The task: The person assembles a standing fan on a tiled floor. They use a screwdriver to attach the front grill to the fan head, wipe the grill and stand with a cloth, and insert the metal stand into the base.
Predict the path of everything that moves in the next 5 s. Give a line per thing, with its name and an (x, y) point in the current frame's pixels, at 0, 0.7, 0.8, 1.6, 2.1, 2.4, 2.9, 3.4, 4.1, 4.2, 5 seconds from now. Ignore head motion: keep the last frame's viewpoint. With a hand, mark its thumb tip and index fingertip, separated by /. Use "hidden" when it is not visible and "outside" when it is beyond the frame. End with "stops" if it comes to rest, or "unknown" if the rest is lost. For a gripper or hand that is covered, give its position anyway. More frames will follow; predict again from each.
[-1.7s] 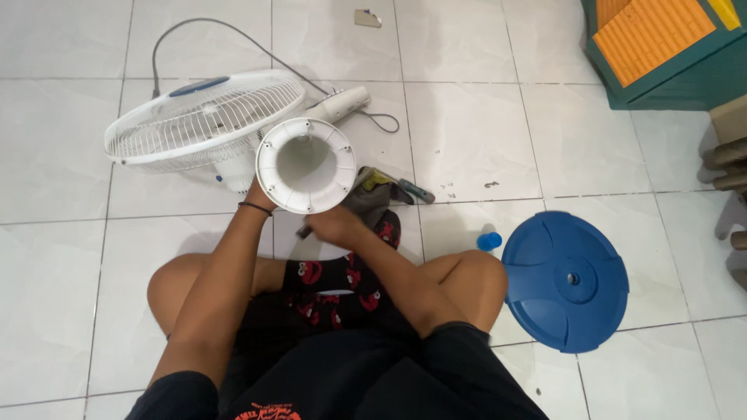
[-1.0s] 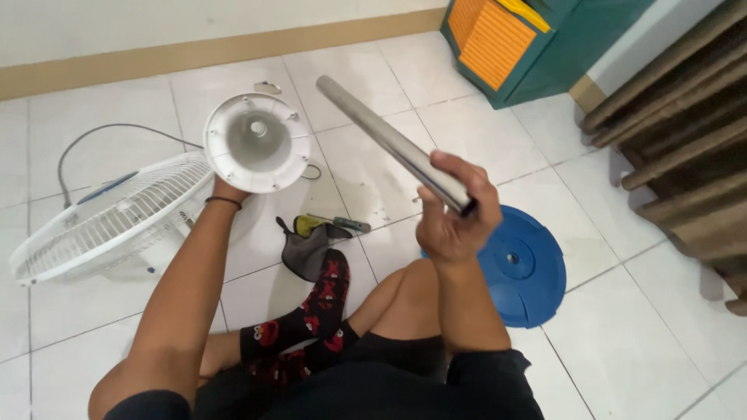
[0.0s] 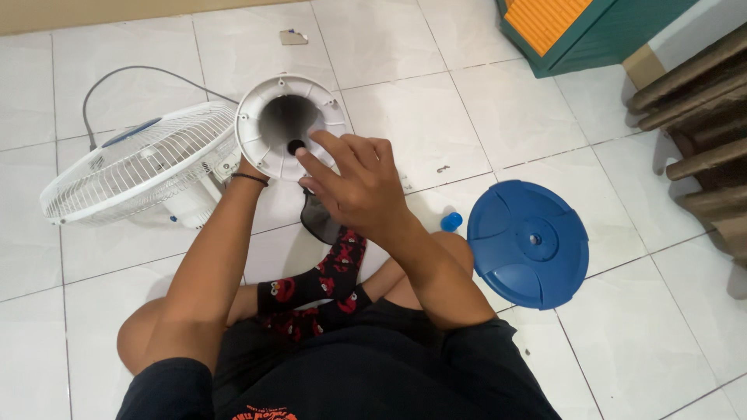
white plastic fan stand column: (288, 126) (297, 130) (295, 128) (253, 113) (229, 99) (229, 118) (234, 95) (125, 87) (244, 167) (260, 183) (212, 245)
chrome metal pole: (295, 146) hidden hidden (269, 116) (373, 160) (373, 176) (355, 178) (339, 180) (437, 161) (446, 146) (384, 159)
left hand: (280, 121)/(278, 98) (302, 123)/(302, 106) (302, 121)/(306, 108) (291, 126)/(274, 104) (208, 92)/(226, 84) (214, 106)/(233, 97) (213, 69)/(238, 75) (91, 60)/(116, 63) (244, 165)/(256, 154) (272, 182)/(289, 178) (286, 229)/(281, 198)
right hand: (302, 180)/(302, 152) (307, 161)/(302, 158) (312, 151)/(300, 145) (412, 129)/(409, 117) (360, 186)/(379, 148) (357, 177)/(370, 166) (355, 179)/(356, 199) (439, 202)/(432, 230) (402, 162)/(394, 154) (406, 151)/(398, 147) (444, 217)/(454, 192)

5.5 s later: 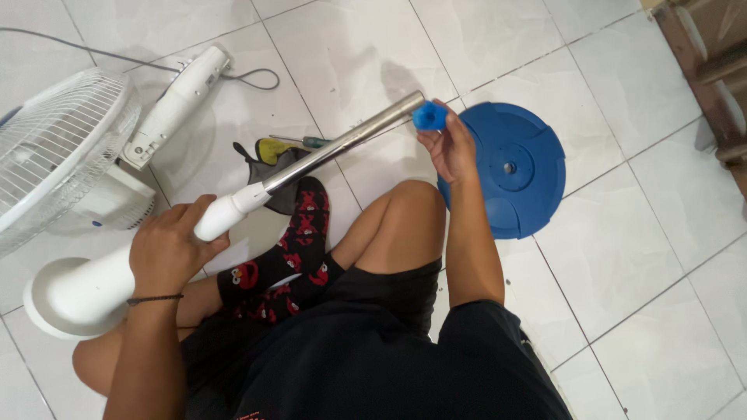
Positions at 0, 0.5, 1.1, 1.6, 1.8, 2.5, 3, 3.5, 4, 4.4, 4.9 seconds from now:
white plastic fan stand column: (131, 264) (149, 260) (187, 241) (196, 238) (193, 238) (196, 237) (192, 237) (196, 237) (195, 236) (197, 234) (184, 171)
chrome metal pole: (342, 142) (356, 141) (395, 125) (406, 106) (408, 113) (409, 95) (405, 95) (408, 95) (404, 96) (404, 91) (358, 19)
blue plastic locking collar: (428, 117) (380, 125) (318, 171) (311, 167) (316, 166) (309, 163) (305, 163) (306, 165) (304, 165) (301, 163) (283, 89)
left hand: (225, 234)/(213, 200) (238, 228)/(227, 195) (279, 221)/(267, 176) (279, 218)/(265, 171) (280, 217)/(265, 172) (279, 209)/(261, 172) (276, 207)/(259, 170) (278, 208)/(260, 171) (277, 207)/(259, 170) (278, 203)/(259, 168) (261, 135)/(246, 101)
right hand: (452, 117)/(436, 104) (399, 126)/(389, 102) (322, 187)/(317, 147) (335, 180)/(328, 136) (305, 173)/(318, 133) (305, 175)/(318, 130) (313, 171)/(317, 125) (299, 169)/(311, 131) (302, 170)/(307, 140) (307, 173)/(309, 136) (272, 84)/(286, 79)

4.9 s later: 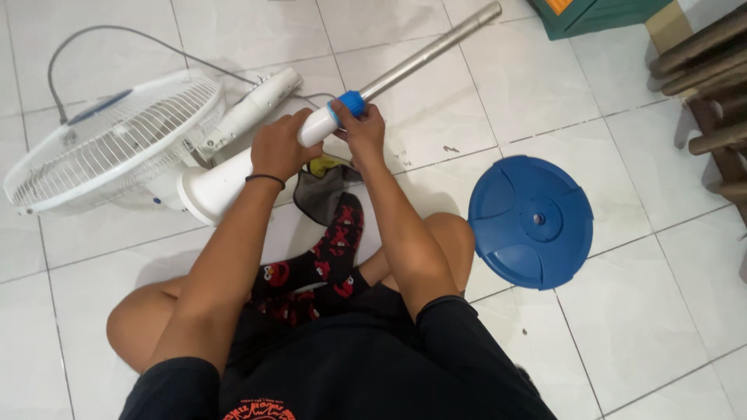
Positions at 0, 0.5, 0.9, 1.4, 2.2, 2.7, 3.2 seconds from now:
white plastic fan stand column: (247, 168) (255, 160) (276, 160) (294, 160) (297, 165) (287, 164) (281, 166)
chrome metal pole: (423, 56) (385, 69) (403, 73) (395, 68) (390, 60) (400, 62) (412, 70)
blue plastic locking collar: (347, 107) (342, 101) (356, 107) (359, 102) (357, 94) (359, 101) (361, 107)
left hand: (319, 145)/(312, 114) (322, 140)/(311, 107) (337, 146)/(327, 116) (344, 144)/(331, 111) (347, 141)/(333, 110) (347, 145)/(333, 111) (344, 147)/(332, 114)
right hand: (335, 103)/(346, 101) (341, 101)/(344, 82) (347, 104)/(357, 88) (364, 105)/(362, 82) (362, 111)/(361, 90) (340, 100)/(354, 90) (350, 103)/(365, 94)

